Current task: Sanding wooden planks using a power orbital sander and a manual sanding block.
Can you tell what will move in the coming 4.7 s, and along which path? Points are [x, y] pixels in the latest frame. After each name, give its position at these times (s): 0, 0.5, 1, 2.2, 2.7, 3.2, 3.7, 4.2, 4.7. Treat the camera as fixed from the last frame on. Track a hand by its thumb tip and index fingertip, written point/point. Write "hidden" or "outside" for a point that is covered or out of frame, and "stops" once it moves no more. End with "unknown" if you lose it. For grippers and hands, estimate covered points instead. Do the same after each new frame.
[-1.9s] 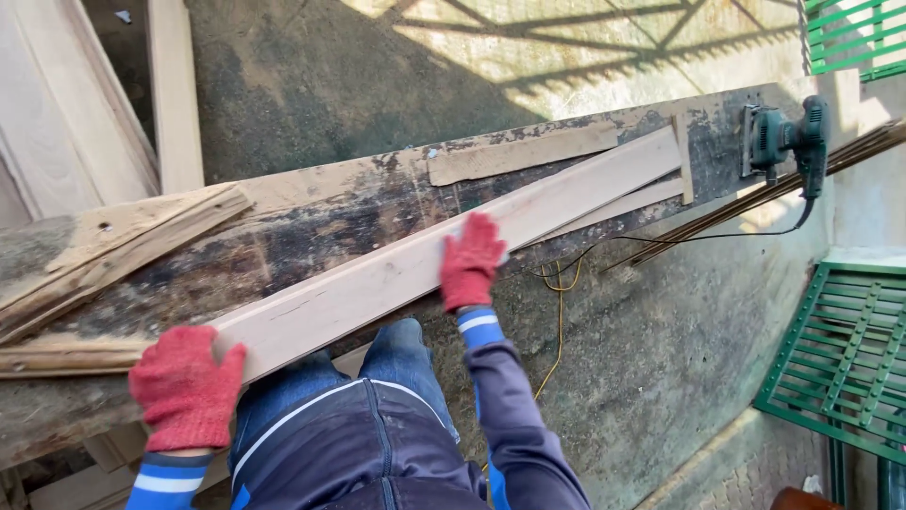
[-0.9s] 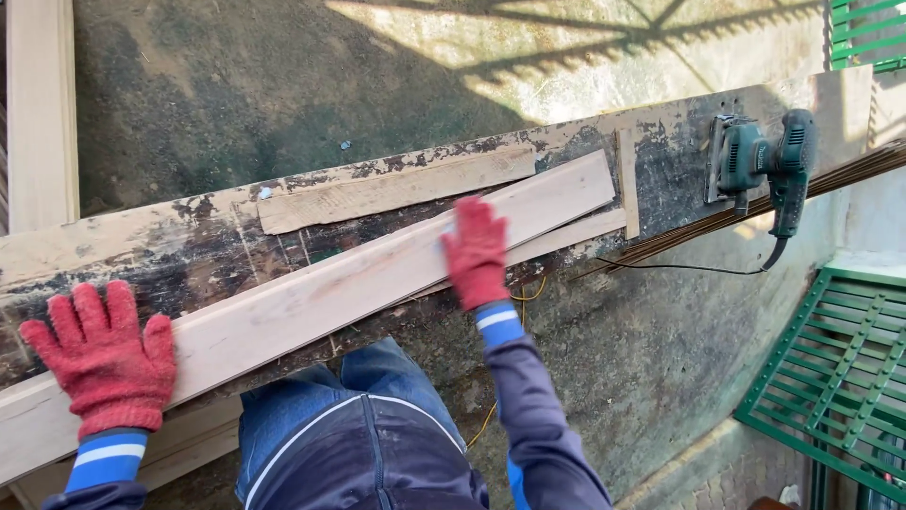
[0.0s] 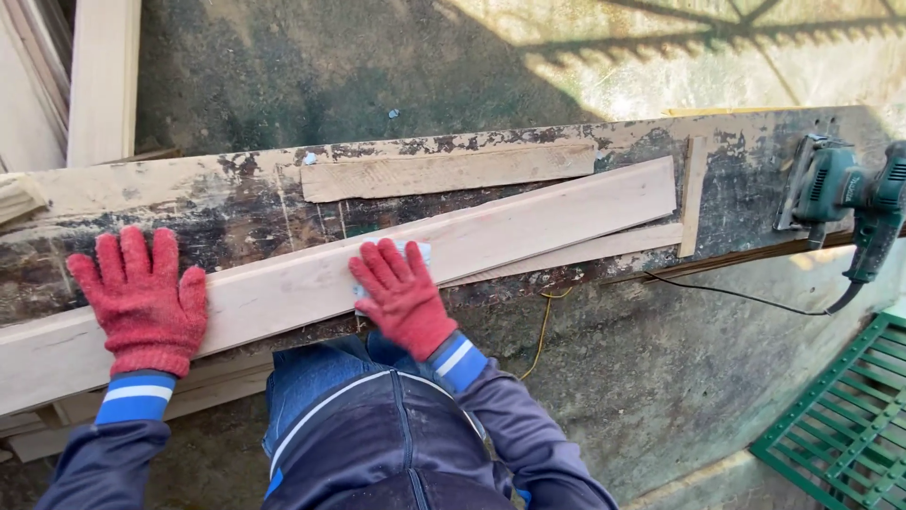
light blue sandpaper piece: [396, 269] [371, 275] [402, 260] [371, 258] [388, 244] [423, 244] [402, 246] [216, 277] [326, 254]
left hand: [196, 273]/[159, 234] [194, 272]/[158, 233] [193, 272]/[159, 231] [178, 272]/[144, 234] [178, 273]/[143, 234] [178, 274]/[141, 236] [170, 278]/[118, 237] [17, 315]/outside [19, 313]/outside
right hand: [367, 296]/[365, 251] [344, 317]/[328, 277] [359, 306]/[353, 260] [324, 297]/[325, 252] [340, 284]/[361, 226] [372, 283]/[395, 228] [356, 288]/[386, 227] [187, 340]/[176, 273] [294, 295]/[304, 240]

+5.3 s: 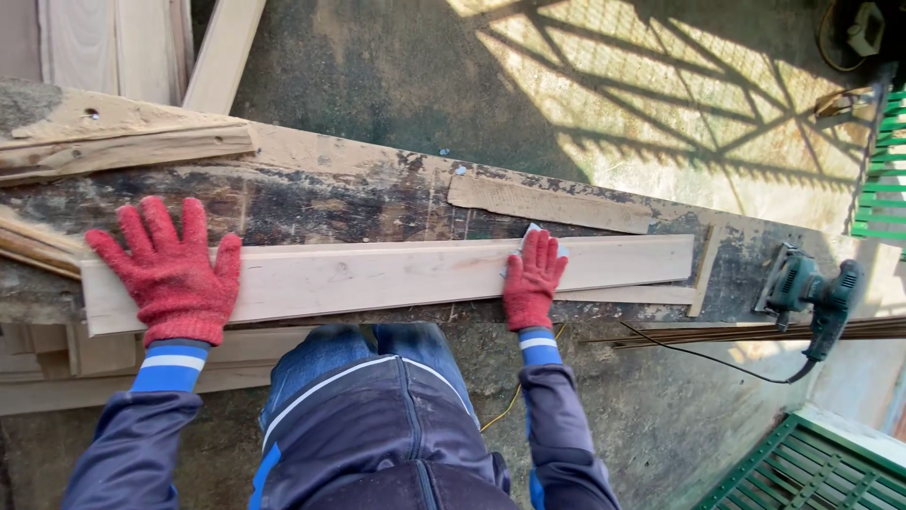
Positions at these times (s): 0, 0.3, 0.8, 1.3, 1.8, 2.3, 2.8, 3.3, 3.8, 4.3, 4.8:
light blue sandpaper piece: [539, 245] [471, 254] [551, 263] [653, 257] [682, 260] [682, 266] [663, 260] [651, 266] [630, 275] [607, 265] [627, 274]
left hand: [236, 241]/[189, 203] [233, 238]/[186, 202] [476, 237]/[456, 203] [484, 256]/[463, 227] [483, 259]/[467, 228] [485, 259]/[466, 227] [482, 259]/[463, 227] [481, 258]/[462, 227] [479, 260]/[460, 228] [480, 259]/[461, 229] [472, 257]/[449, 223]
right hand: [508, 258]/[528, 231] [447, 280]/[459, 241] [532, 280]/[542, 247] [628, 270]/[644, 248] [660, 265]/[679, 243] [659, 274]/[677, 254] [639, 274]/[664, 251] [627, 282]/[649, 257] [608, 288]/[632, 261] [590, 282]/[612, 254] [613, 286]/[632, 261]

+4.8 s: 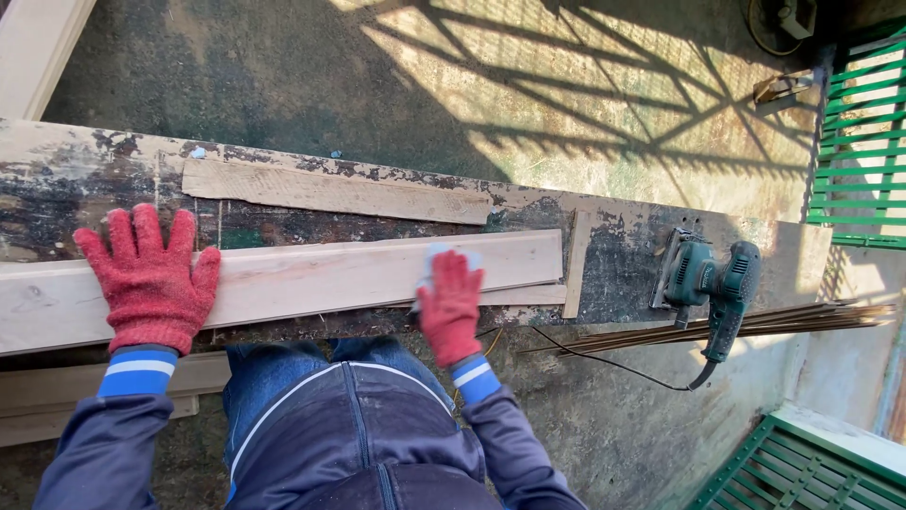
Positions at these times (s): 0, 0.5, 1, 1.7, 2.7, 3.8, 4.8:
light blue sandpaper piece: [449, 271] [476, 257] [523, 249] [406, 269] [465, 260] [396, 254] [395, 256]
left hand: [211, 255]/[176, 212] [200, 253]/[167, 211] [199, 252]/[168, 210] [199, 253]/[165, 211] [192, 249]/[159, 207] [300, 324]/[285, 343] outside
right hand: [434, 286]/[452, 254] [451, 276]/[470, 246] [494, 255]/[524, 238] [392, 289]/[411, 252] [451, 277]/[474, 249] [385, 285]/[385, 247] [382, 288]/[391, 247]

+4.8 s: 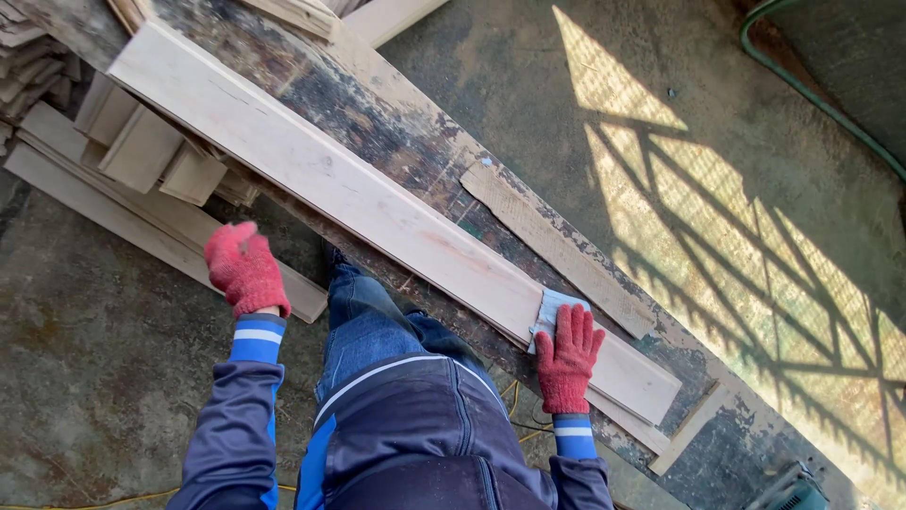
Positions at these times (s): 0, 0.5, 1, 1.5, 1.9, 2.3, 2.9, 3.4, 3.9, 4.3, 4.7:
light blue sandpaper piece: [559, 316] [433, 256] [385, 175] [308, 154] [311, 157] [290, 148] [317, 136] [208, 60] [141, 14] [147, 19] [295, 117]
left hand: [259, 229]/[241, 224] [125, 87]/[113, 117] [156, 71]/[126, 83] [276, 144]/[284, 145] [308, 156]/[299, 170] [295, 150]/[301, 153] [153, 38]/outside [131, 35]/outside [144, 46]/outside [133, 37]/outside [118, 23]/outside
right hand: [533, 334]/[560, 307] [417, 282]/[431, 251] [370, 191]/[381, 190] [317, 132]/[327, 141] [306, 138]/[316, 140] [236, 174]/[272, 134] [317, 136]/[320, 132] [211, 65]/[213, 64] [148, 27]/[148, 19] [153, 34]/[156, 27] [287, 123]/[288, 117]

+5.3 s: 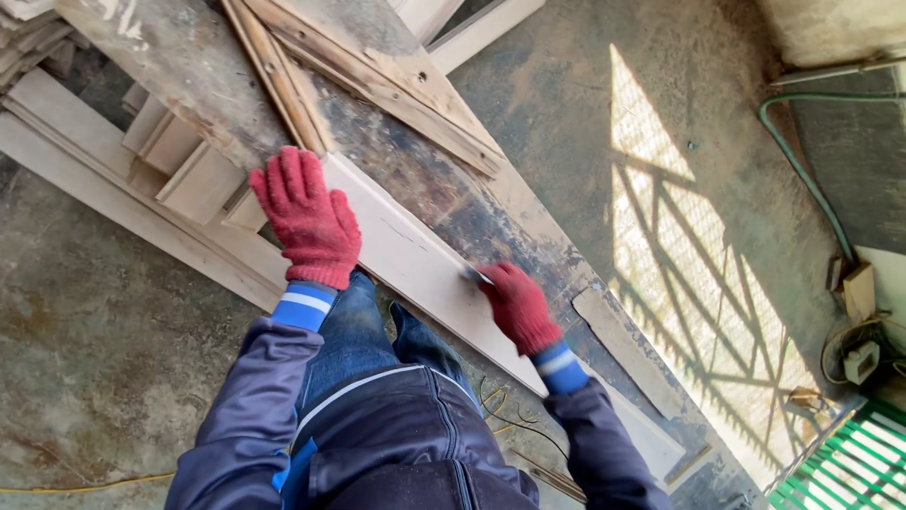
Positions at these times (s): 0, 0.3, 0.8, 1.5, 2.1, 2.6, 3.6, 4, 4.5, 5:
light blue sandpaper piece: [478, 276] [484, 283] [545, 333] [514, 318] [591, 384] [581, 371] [636, 427] [613, 402] [654, 435] [679, 458]
left hand: [342, 194]/[310, 156] [346, 198]/[316, 159] [353, 204]/[336, 172] [353, 209]/[344, 181] [529, 315]/[548, 287] [544, 329]/[543, 290] [571, 357]/[603, 345] [595, 384]/[597, 352] stops
right hand: [474, 282]/[472, 270] [486, 289]/[484, 284] [550, 339]/[542, 329] [529, 332]/[523, 320] [596, 389]/[593, 382] [589, 377]/[582, 371] [640, 438]/[637, 429] [621, 409]/[616, 406] [659, 441]/[654, 432] [681, 468]/[680, 453]

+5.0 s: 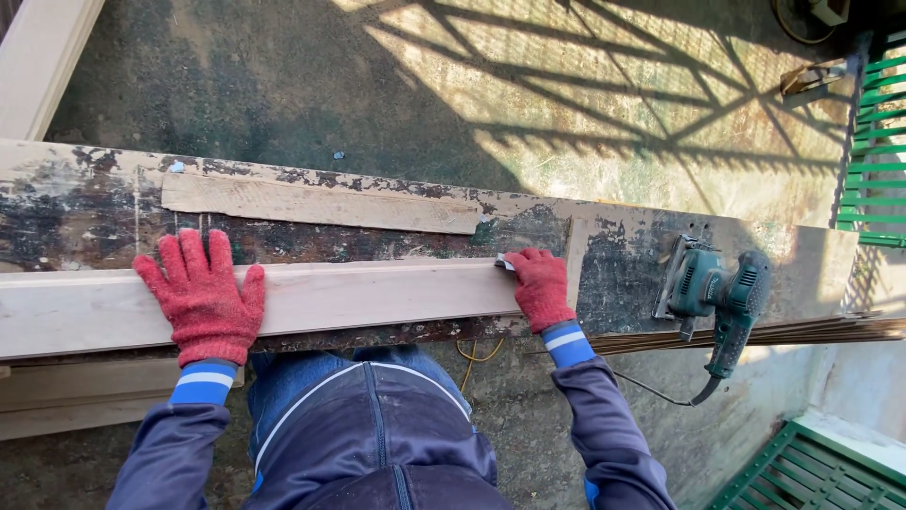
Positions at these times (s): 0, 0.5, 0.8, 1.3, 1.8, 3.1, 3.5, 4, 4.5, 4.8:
long pale wooden plank: [120, 309] [120, 309] [120, 309] [120, 309] [120, 309] [120, 309] [120, 309] [120, 309] [120, 309] [155, 304]
light blue sandpaper piece: [505, 262] [527, 265] [448, 275] [447, 274] [426, 279] [575, 271] [563, 305] [570, 295] [626, 309] [626, 309]
left hand: [259, 271]/[214, 236] [260, 269]/[214, 236] [257, 272]/[211, 240] [257, 273]/[210, 240] [257, 274]/[210, 241] [254, 275]/[210, 243] [257, 273]/[216, 239] [263, 274]/[227, 238] [251, 278]/[201, 246] [79, 313]/outside
right hand: [516, 270]/[502, 256] [536, 268]/[522, 255] [465, 275]/[453, 258] [469, 278]/[455, 257] [450, 280]/[435, 260] [582, 273]/[575, 260] [554, 296]/[569, 286] [548, 292]/[551, 288] [583, 305]/[648, 280] [546, 325]/[569, 317]

